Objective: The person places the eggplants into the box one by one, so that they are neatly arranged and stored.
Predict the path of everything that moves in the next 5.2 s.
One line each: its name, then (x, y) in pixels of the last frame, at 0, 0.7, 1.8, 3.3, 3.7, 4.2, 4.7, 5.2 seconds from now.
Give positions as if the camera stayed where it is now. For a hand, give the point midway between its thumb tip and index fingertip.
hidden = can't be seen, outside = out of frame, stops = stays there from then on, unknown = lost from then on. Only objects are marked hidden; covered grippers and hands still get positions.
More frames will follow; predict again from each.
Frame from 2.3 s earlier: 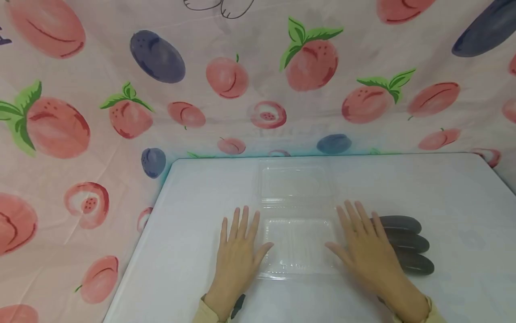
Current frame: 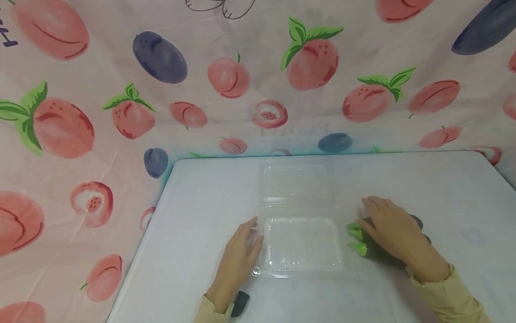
dark purple eggplant with green stem: (387, 223) (387, 223) (386, 221) (383, 209) (385, 208) (383, 206) (376, 206) (368, 207)
right hand: (361, 211) (368, 218) (369, 221) (369, 210) (372, 209) (371, 208) (363, 209) (356, 209)

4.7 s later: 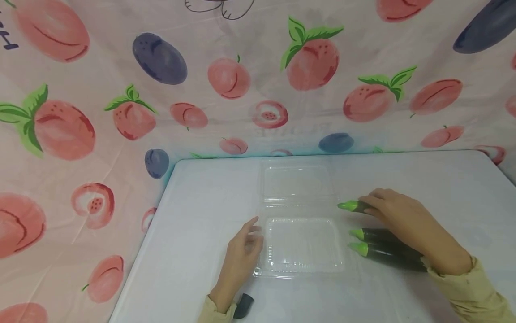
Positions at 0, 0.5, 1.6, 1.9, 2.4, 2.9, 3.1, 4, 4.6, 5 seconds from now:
dark purple eggplant with green stem: (377, 206) (369, 207) (352, 211) (347, 211) (336, 212) (329, 212) (326, 212) (312, 214) (309, 214) (307, 216)
right hand: (364, 209) (357, 210) (339, 213) (334, 213) (324, 215) (317, 215) (313, 215) (299, 217) (297, 218) (295, 219)

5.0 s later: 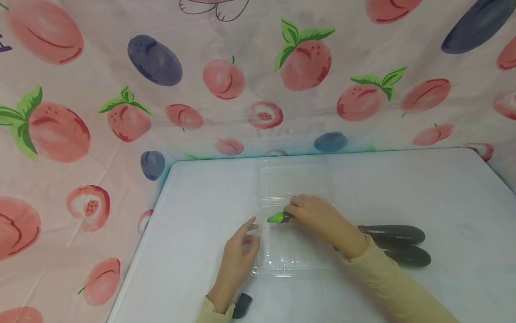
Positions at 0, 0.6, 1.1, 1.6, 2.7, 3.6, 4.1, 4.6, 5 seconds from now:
right hand: (291, 218) (287, 221) (285, 224) (285, 226) (291, 222) (305, 219) (317, 218) (326, 216) (334, 215)

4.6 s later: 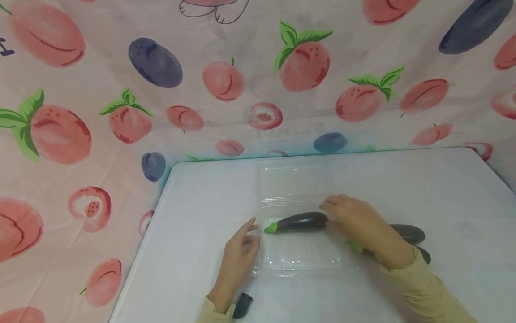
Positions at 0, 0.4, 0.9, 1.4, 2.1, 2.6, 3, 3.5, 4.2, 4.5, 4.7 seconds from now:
right hand: (326, 216) (333, 215) (342, 214) (351, 216) (359, 224) (361, 226) (363, 231) (364, 232) (363, 230) stops

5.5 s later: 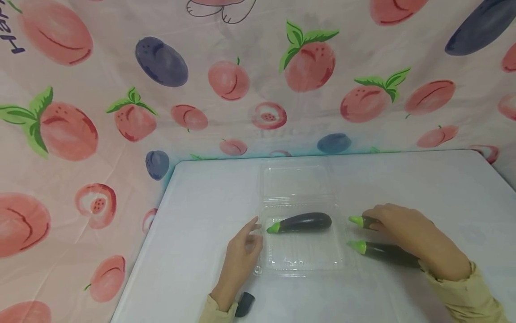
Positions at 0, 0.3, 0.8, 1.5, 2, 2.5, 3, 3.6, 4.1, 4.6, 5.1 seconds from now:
dark purple eggplant with green stem: (393, 225) (396, 223) (389, 222) (369, 222) (354, 221) (340, 220) (330, 222) (319, 225) (313, 228) (311, 230) (310, 233)
right hand: (369, 224) (371, 223) (364, 221) (344, 221) (331, 223) (318, 223) (309, 226) (299, 229) (294, 232) (294, 236) (292, 238)

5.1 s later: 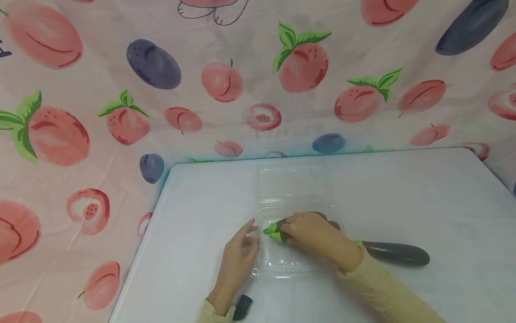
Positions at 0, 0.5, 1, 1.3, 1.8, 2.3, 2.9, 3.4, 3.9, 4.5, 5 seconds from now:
right hand: (289, 239) (287, 240) (288, 240) (290, 239) (299, 238) (311, 238) (323, 234) (332, 234) (340, 234) (346, 237) (355, 238)

